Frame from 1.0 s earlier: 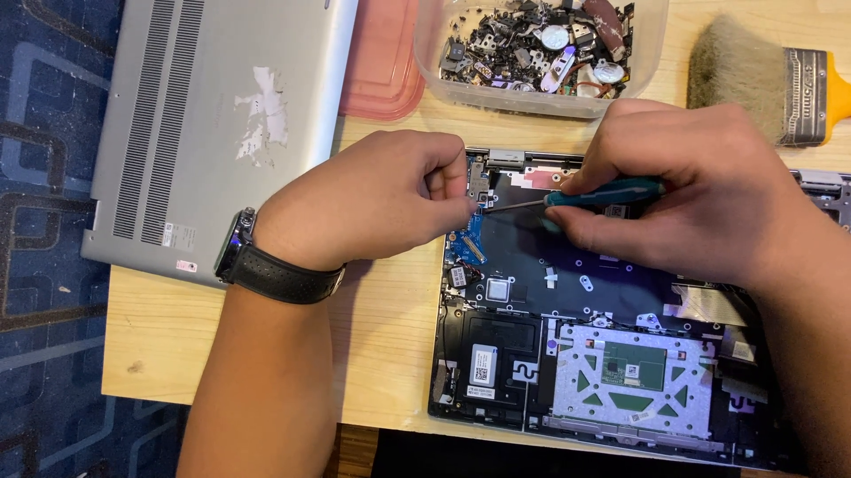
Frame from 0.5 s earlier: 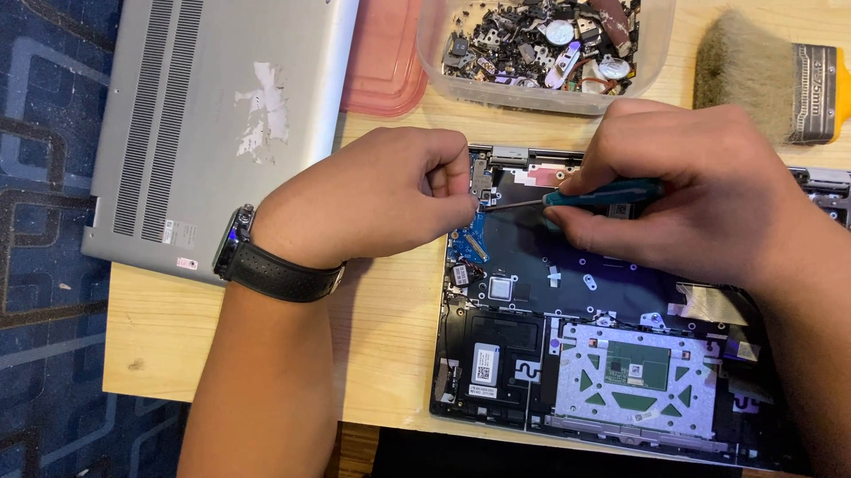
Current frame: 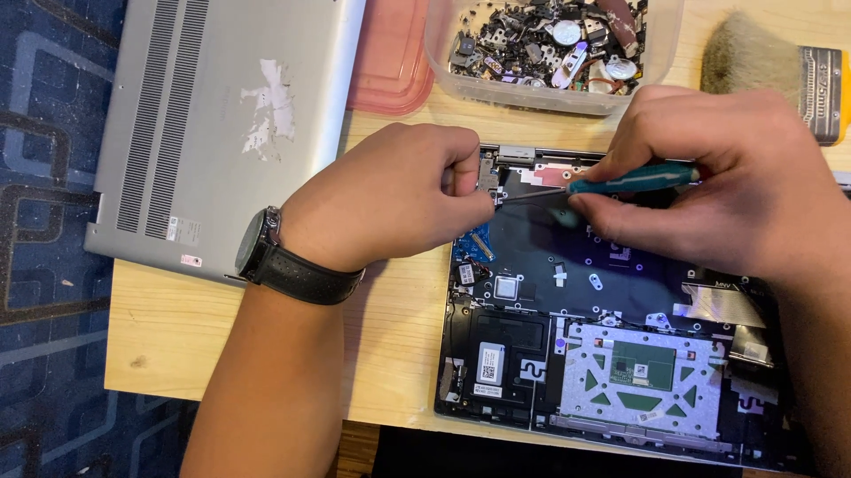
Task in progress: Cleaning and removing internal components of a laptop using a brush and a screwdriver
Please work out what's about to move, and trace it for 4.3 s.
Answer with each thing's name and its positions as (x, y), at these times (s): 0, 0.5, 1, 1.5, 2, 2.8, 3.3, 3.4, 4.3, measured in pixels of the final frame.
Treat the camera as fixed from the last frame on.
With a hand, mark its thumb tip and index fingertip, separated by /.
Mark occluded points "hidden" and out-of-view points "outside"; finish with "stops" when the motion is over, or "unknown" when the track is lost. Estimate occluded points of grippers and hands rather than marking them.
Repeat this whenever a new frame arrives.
teal screwdriver with red cap: (605, 186) (595, 195) (591, 196) (589, 196) (591, 195) (600, 172) (603, 167) (604, 166) (644, 139)
left hand: (467, 202)/(446, 204) (466, 202)/(446, 205) (467, 201)/(447, 206) (464, 202)/(447, 207) (464, 200)/(447, 206) (465, 205)/(449, 208) (474, 207)/(451, 206) (476, 207)/(452, 208) (485, 212)/(455, 218)
right hand: (571, 203)/(610, 194) (566, 214)/(606, 202) (559, 215)/(596, 203) (557, 215)/(594, 201) (559, 214)/(594, 201) (562, 183)/(599, 176) (565, 175)/(601, 168) (564, 176)/(598, 168) (610, 124)/(627, 132)

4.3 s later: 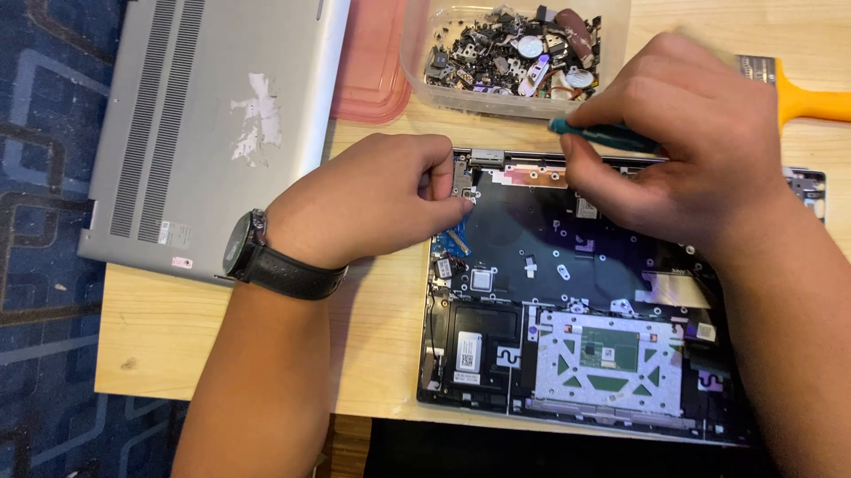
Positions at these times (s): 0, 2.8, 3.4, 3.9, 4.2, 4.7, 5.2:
teal screwdriver with red cap: (592, 133) outside outside outside outside outside outside
right hand: (561, 120)/(577, 127) outside outside outside outside outside outside

